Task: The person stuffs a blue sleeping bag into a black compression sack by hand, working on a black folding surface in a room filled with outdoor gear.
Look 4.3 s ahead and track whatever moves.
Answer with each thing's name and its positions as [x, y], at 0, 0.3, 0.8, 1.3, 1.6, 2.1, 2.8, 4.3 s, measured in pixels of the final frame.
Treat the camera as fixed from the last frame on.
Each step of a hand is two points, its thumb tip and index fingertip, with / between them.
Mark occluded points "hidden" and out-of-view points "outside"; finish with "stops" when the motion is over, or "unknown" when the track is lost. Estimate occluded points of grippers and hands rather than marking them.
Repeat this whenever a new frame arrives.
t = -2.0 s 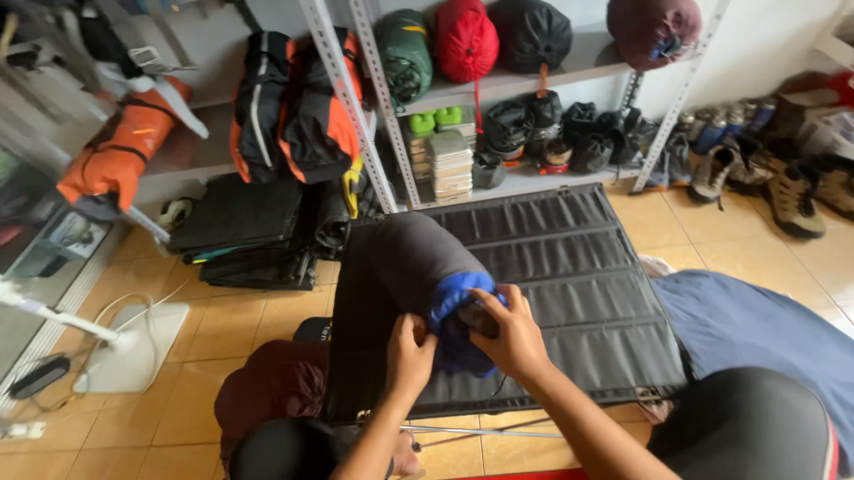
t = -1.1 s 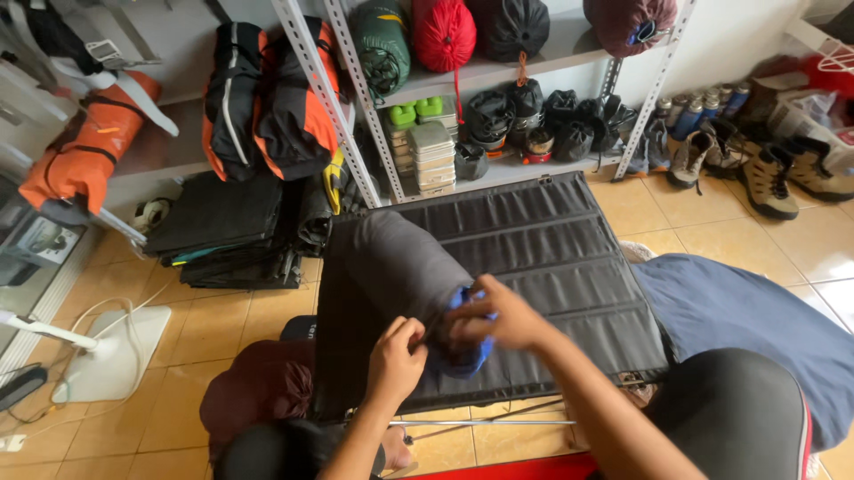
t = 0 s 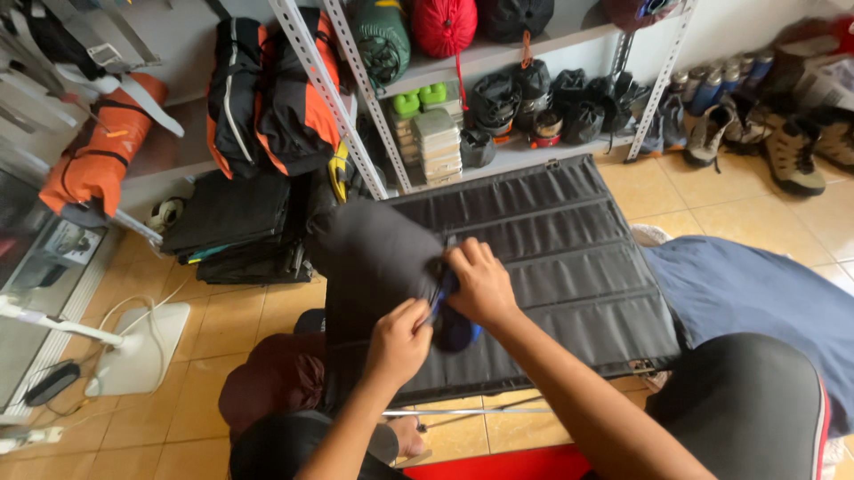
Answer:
dark gray compression sack: [380, 257] [373, 286] [350, 285] [407, 223] [478, 221] [488, 224] [487, 226] [455, 241]
blue sleeping bag: [455, 320] [432, 339] [401, 369] [433, 314] [473, 306] [466, 326] [493, 334] [471, 321]
left hand: [423, 326]/[418, 331] [381, 380]/[374, 380] [405, 378]/[368, 309] [426, 320]/[373, 270] [463, 317]/[434, 264] [463, 313]/[456, 289] [456, 280]/[457, 292] [417, 291]/[419, 258]
right hand: [453, 296]/[448, 258] [474, 304]/[467, 275] [438, 333]/[421, 325] [462, 293]/[442, 268] [481, 302]/[489, 278] [484, 301]/[483, 288] [488, 306]/[502, 301] [469, 296]/[479, 288]

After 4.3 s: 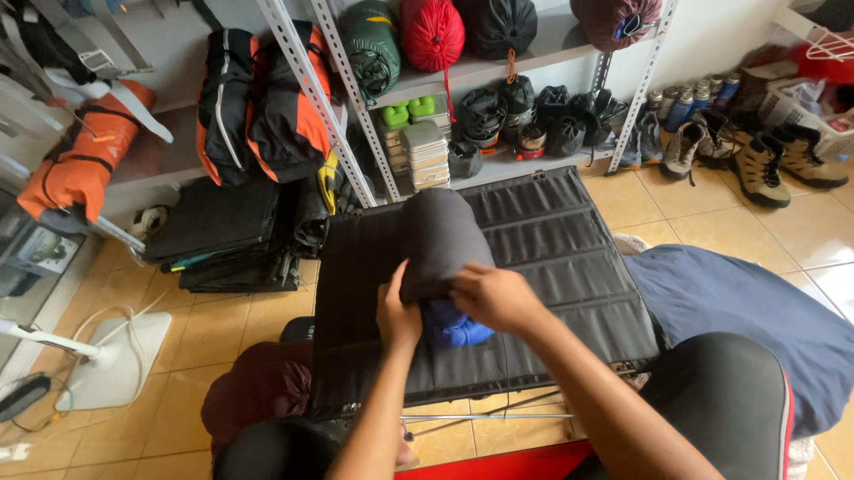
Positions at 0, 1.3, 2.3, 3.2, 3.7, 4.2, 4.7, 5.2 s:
dark gray compression sack: [442, 245] [426, 245] [445, 252] [450, 243] [459, 237] [457, 245] [485, 240] [460, 252]
blue sleeping bag: [458, 324] [459, 326] [448, 328] [467, 324] [446, 324] [474, 322] [480, 323] [498, 319]
left hand: [405, 295]/[407, 263] [449, 335]/[444, 261] [440, 351]/[405, 265] [434, 324]/[403, 282] [438, 294]/[441, 264] [470, 335]/[455, 257] [465, 291]/[478, 254] [470, 329]/[432, 262]
right hand: [455, 299]/[465, 291] [483, 291]/[483, 296] [478, 327]/[492, 315] [495, 310]/[508, 286] [470, 320]/[474, 326] [485, 309]/[501, 298] [510, 313]/[510, 312] [521, 304]/[524, 267]

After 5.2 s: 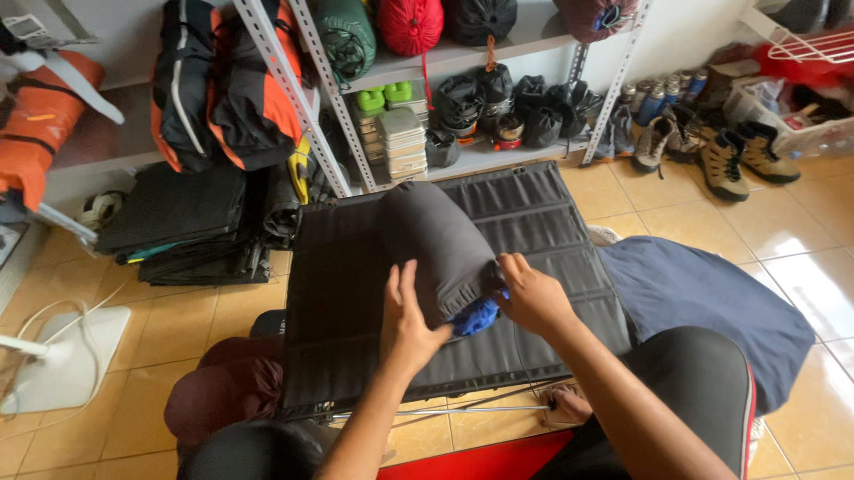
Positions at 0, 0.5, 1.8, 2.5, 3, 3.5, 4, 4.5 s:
blue sleeping bag: [476, 317] [451, 322] [467, 308] [466, 306] [461, 312] [466, 314] [470, 311] [472, 318]
left hand: [448, 329]/[409, 260] [442, 297]/[440, 252] [438, 334]/[443, 328] [432, 317]/[435, 312] [429, 317]/[428, 314] [434, 333]/[437, 330] [416, 339]/[415, 352] [415, 327]/[408, 334]
right hand: [499, 301]/[502, 264] [467, 312]/[473, 315] [433, 334]/[432, 327] [439, 328]/[444, 325] [442, 328]/[444, 334] [436, 336]/[423, 323] [432, 321]/[444, 329] [429, 337]/[432, 341]

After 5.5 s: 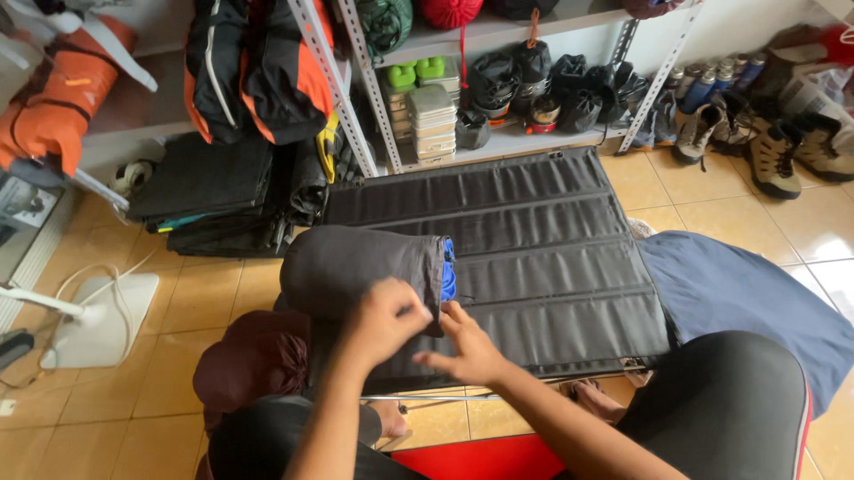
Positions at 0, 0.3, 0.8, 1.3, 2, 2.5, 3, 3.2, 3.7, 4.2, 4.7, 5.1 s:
dark gray compression sack: [363, 269] [384, 268] [455, 224] [448, 240] [437, 236] [448, 241] [443, 238] [445, 238] [441, 238] [444, 241] [451, 239] [432, 243]
blue sleeping bag: [448, 271] [463, 246] [455, 202] [492, 290] [464, 281] [484, 292] [486, 290] [485, 294] [485, 296] [499, 292] [521, 285] [486, 280]
left hand: [427, 313]/[419, 317] [324, 249]/[300, 247] [417, 242]/[416, 213] [477, 302]/[486, 242] [437, 279]/[438, 244] [457, 321]/[430, 310] [445, 313]/[431, 315] [438, 324]/[432, 324] [462, 338]/[463, 335] [466, 343]/[484, 305] [490, 321]/[519, 280] [472, 314]/[460, 294]
right hand: [423, 360]/[422, 315] [463, 272]/[456, 289] [462, 270]/[477, 281] [487, 318]/[489, 316] [491, 311]/[492, 309] [474, 332]/[487, 327] [463, 317]/[464, 312] [468, 320]/[464, 316] [452, 358]/[463, 345] [473, 342]/[476, 361] [515, 377]/[529, 400] [574, 345]/[590, 369]

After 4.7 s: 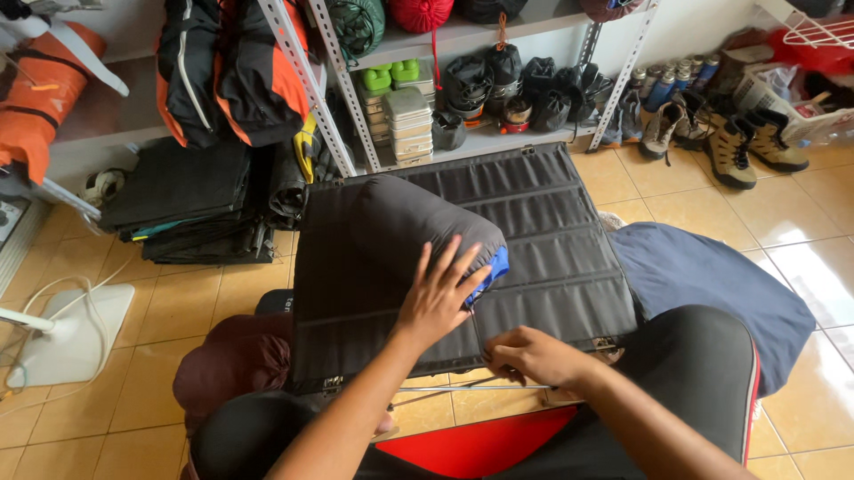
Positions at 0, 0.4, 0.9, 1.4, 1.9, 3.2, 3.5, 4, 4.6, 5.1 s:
dark gray compression sack: [423, 232] [405, 237] [399, 250] [382, 264] [389, 278] [409, 338] [422, 296] [435, 285] [398, 307] [397, 291]
blue sleeping bag: [491, 272] [459, 270] [468, 287] [466, 264] [469, 304] [498, 319] [507, 276] [511, 264] [489, 282] [469, 297]
left hand: [465, 311]/[490, 269] [447, 304]/[435, 285] [421, 339]/[468, 278] [460, 288]/[455, 286] [452, 331]/[464, 306] [331, 296]/[360, 316] [356, 253]/[351, 263] [452, 256]/[448, 234] [486, 348]/[491, 319] [466, 318]/[458, 296]
right hand: [487, 358]/[501, 379] [543, 327]/[559, 349] [489, 349]/[489, 316] [465, 309]/[473, 308] [467, 333]/[469, 343] [478, 333]/[479, 281] [477, 266]/[488, 264] [478, 258]/[500, 251] [504, 318]/[516, 323] [547, 275]/[549, 287]

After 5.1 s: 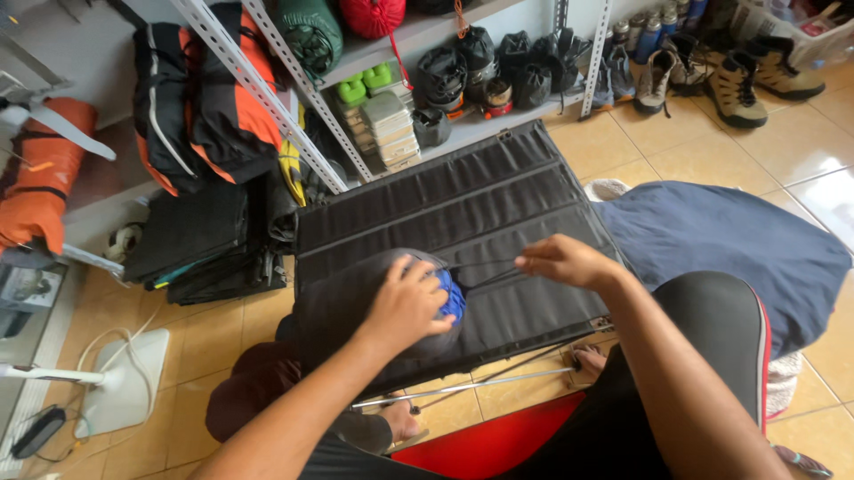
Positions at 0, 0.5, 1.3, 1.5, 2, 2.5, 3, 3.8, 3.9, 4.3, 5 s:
dark gray compression sack: [376, 304] [390, 274] [393, 221] [394, 224] [394, 222] [387, 229] [373, 233] [402, 219] [398, 216] [411, 219] [406, 218]
blue sleeping bag: [450, 299] [451, 280] [428, 277] [434, 279] [450, 272] [437, 269] [414, 274] [440, 273] [428, 270] [440, 285] hidden
left hand: [450, 319]/[439, 298] [428, 331]/[434, 278] [413, 296]/[424, 243] [391, 311]/[431, 233] [411, 284]/[455, 251] [415, 283]/[433, 252] [388, 258]/[403, 220] [427, 267]/[440, 232] [408, 259]/[425, 229] [446, 302]/[442, 249] [415, 270]/[407, 227]
right hand: [524, 264]/[529, 275] [519, 240]/[519, 262] [473, 314]/[494, 282] [430, 301]/[465, 274] [459, 286]/[467, 278] [454, 290]/[464, 287] [453, 302]/[459, 303] [464, 316]/[469, 313] [450, 320]/[458, 321] [448, 323]/[455, 326] [455, 321]/[463, 325]

